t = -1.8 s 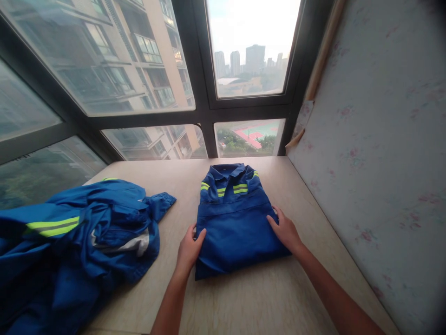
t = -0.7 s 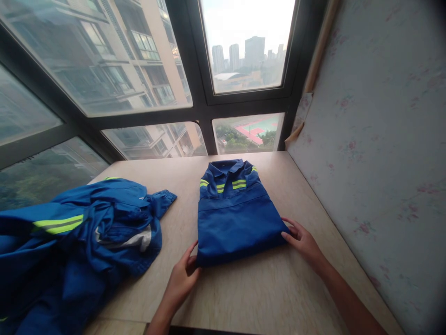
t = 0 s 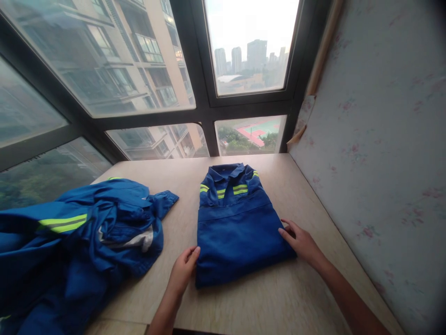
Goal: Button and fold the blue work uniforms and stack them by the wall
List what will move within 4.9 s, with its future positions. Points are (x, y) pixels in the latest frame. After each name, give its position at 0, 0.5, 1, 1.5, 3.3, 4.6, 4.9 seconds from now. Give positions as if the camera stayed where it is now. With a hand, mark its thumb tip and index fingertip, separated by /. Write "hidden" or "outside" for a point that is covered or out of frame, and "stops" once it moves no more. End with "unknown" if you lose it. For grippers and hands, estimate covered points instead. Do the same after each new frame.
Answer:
blue work jacket with reflective stripes: (238, 226) (237, 222) (235, 222) (236, 221) (236, 199) (245, 200) (245, 202)
left hand: (201, 248)/(202, 250) (200, 234)/(194, 225) (240, 194)/(240, 187) (239, 194)/(235, 186) (199, 204)/(202, 203) (232, 197)/(232, 184) (231, 195)/(224, 185)
right hand: (280, 229)/(279, 220) (273, 209)/(270, 197) (257, 210)/(249, 199) (257, 208)/(250, 200) (273, 192)/(268, 192) (260, 194)/(254, 185) (256, 192)/(262, 184)

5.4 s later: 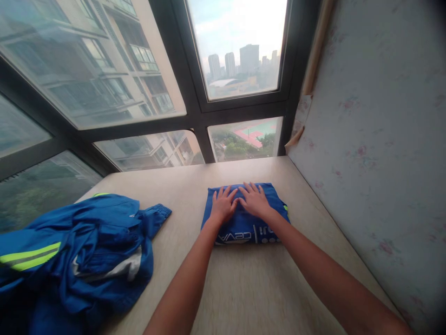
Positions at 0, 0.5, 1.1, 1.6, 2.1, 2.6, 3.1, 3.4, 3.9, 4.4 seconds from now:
blue work jacket with reflective stripes: (244, 216) (245, 216) (272, 216) (275, 211) (273, 181) (271, 174) stops
blue work jacket with reflective stripes: (80, 251) (80, 251) (80, 251) (80, 251) (80, 251) (80, 251) (80, 251) (80, 251) (80, 251) (72, 267)
left hand: (235, 201)/(234, 191) (216, 203)/(213, 196) (194, 226)/(192, 215) (194, 226)/(192, 215) (193, 226)/(191, 216) (193, 226)/(191, 216) (194, 226)/(191, 216) (196, 232)/(193, 220) (201, 276)/(204, 261) (77, 237)/(56, 243)
right hand: (242, 199)/(243, 188) (255, 193)/(260, 185) (293, 201)/(293, 194) (281, 237)/(265, 227) (281, 198)/(269, 192) (278, 191)/(269, 184) (275, 213)/(270, 203) (269, 239)/(265, 225) (272, 256)/(269, 239) (272, 255)/(268, 239)

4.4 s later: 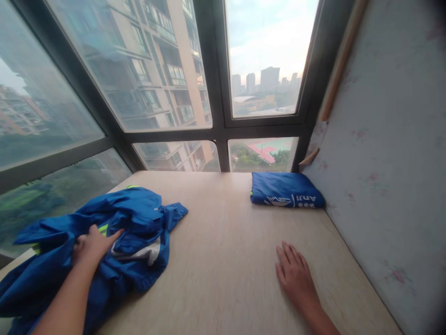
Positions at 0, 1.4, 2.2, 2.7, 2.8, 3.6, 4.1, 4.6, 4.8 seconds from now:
blue work jacket with reflective stripes: (113, 239) (237, 251) (241, 255) (237, 263) (238, 265) (243, 266) (244, 266) (243, 270) (241, 268)
left hand: (126, 214)/(111, 216) (225, 223)/(224, 220) (232, 255)/(237, 253) (207, 257)/(211, 255) (208, 260)/(211, 257) (191, 255)/(193, 246) (212, 237)/(208, 220) (184, 227)/(185, 220) (193, 245)/(191, 230)
right hand: (280, 265)/(277, 250) (282, 264)/(276, 244) (283, 265)/(277, 245) (290, 267)/(283, 253) (297, 263)/(290, 265) (332, 252)/(335, 238) (320, 270)/(313, 258) (330, 265)/(319, 248) (321, 266)/(316, 247)

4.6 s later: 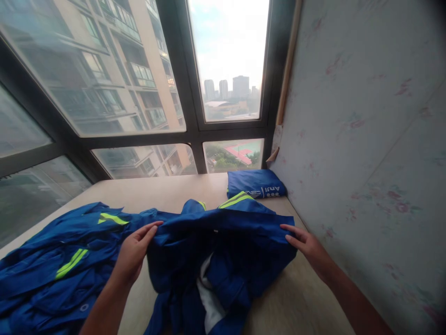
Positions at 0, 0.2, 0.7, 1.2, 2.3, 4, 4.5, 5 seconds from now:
blue work jacket with reflective stripes: (222, 259) (220, 258) (218, 263) (219, 262) (219, 264) (206, 234) (206, 238) (203, 234)
left hand: (161, 227)/(162, 222) (171, 243)/(169, 231) (162, 239)/(160, 232) (157, 242)/(156, 229) (155, 269)/(159, 262) (189, 216)/(191, 202) (149, 318)/(154, 289) (72, 254)/(60, 232)
right hand: (286, 235)/(280, 226) (281, 238)/(278, 226) (287, 237)/(288, 236) (293, 233)/(283, 229) (280, 263)/(275, 261) (221, 185)/(220, 178) (279, 259)/(274, 244) (288, 218)/(284, 210)

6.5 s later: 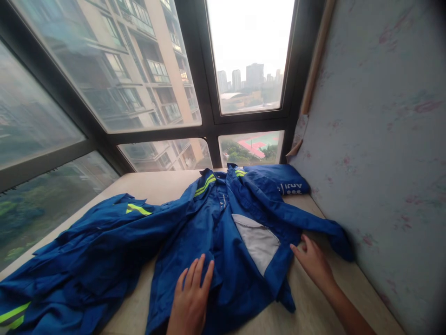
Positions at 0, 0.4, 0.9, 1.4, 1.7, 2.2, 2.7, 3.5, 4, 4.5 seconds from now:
blue work jacket with reflective stripes: (222, 249) (222, 248) (227, 249) (229, 248) (232, 247) stops
left hand: (193, 292)/(214, 264) (204, 260)/(211, 256) (231, 278)/(238, 274) (234, 302)/(243, 302) (237, 301)/(245, 299) (240, 299)/(245, 296) (243, 299)/(248, 296) (245, 300)/(251, 294) stops
right hand: (293, 244)/(299, 235) (278, 226)/(277, 223) (261, 222)/(245, 207) (267, 272)/(250, 264) (272, 269)/(257, 262) (273, 282)/(264, 274) (260, 284)/(253, 286) (257, 298)/(253, 299) stops

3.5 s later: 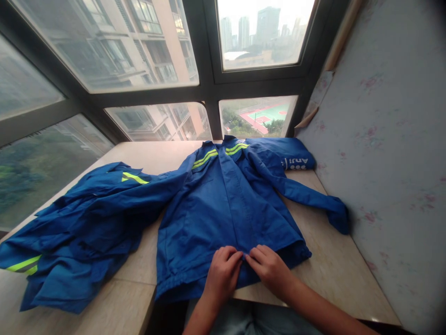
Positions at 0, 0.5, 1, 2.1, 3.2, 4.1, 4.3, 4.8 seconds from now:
blue work jacket with reflective stripes: (229, 214) (230, 213) (228, 215) (229, 221) (228, 225) (226, 213) stops
left hand: (239, 261)/(244, 256) (239, 261)/(246, 256) (239, 261)/(245, 257) (231, 286)/(239, 280) (218, 192)/(220, 185) (224, 169)/(221, 163) (217, 164)/(218, 159) (212, 165)/(212, 162)
right hand: (250, 260)/(245, 260) (250, 263)/(245, 262) (250, 262)/(245, 262) (249, 272)/(243, 275) (237, 285)/(240, 285) (237, 208)/(228, 201) (231, 198)/(228, 198) (218, 162)/(216, 159)

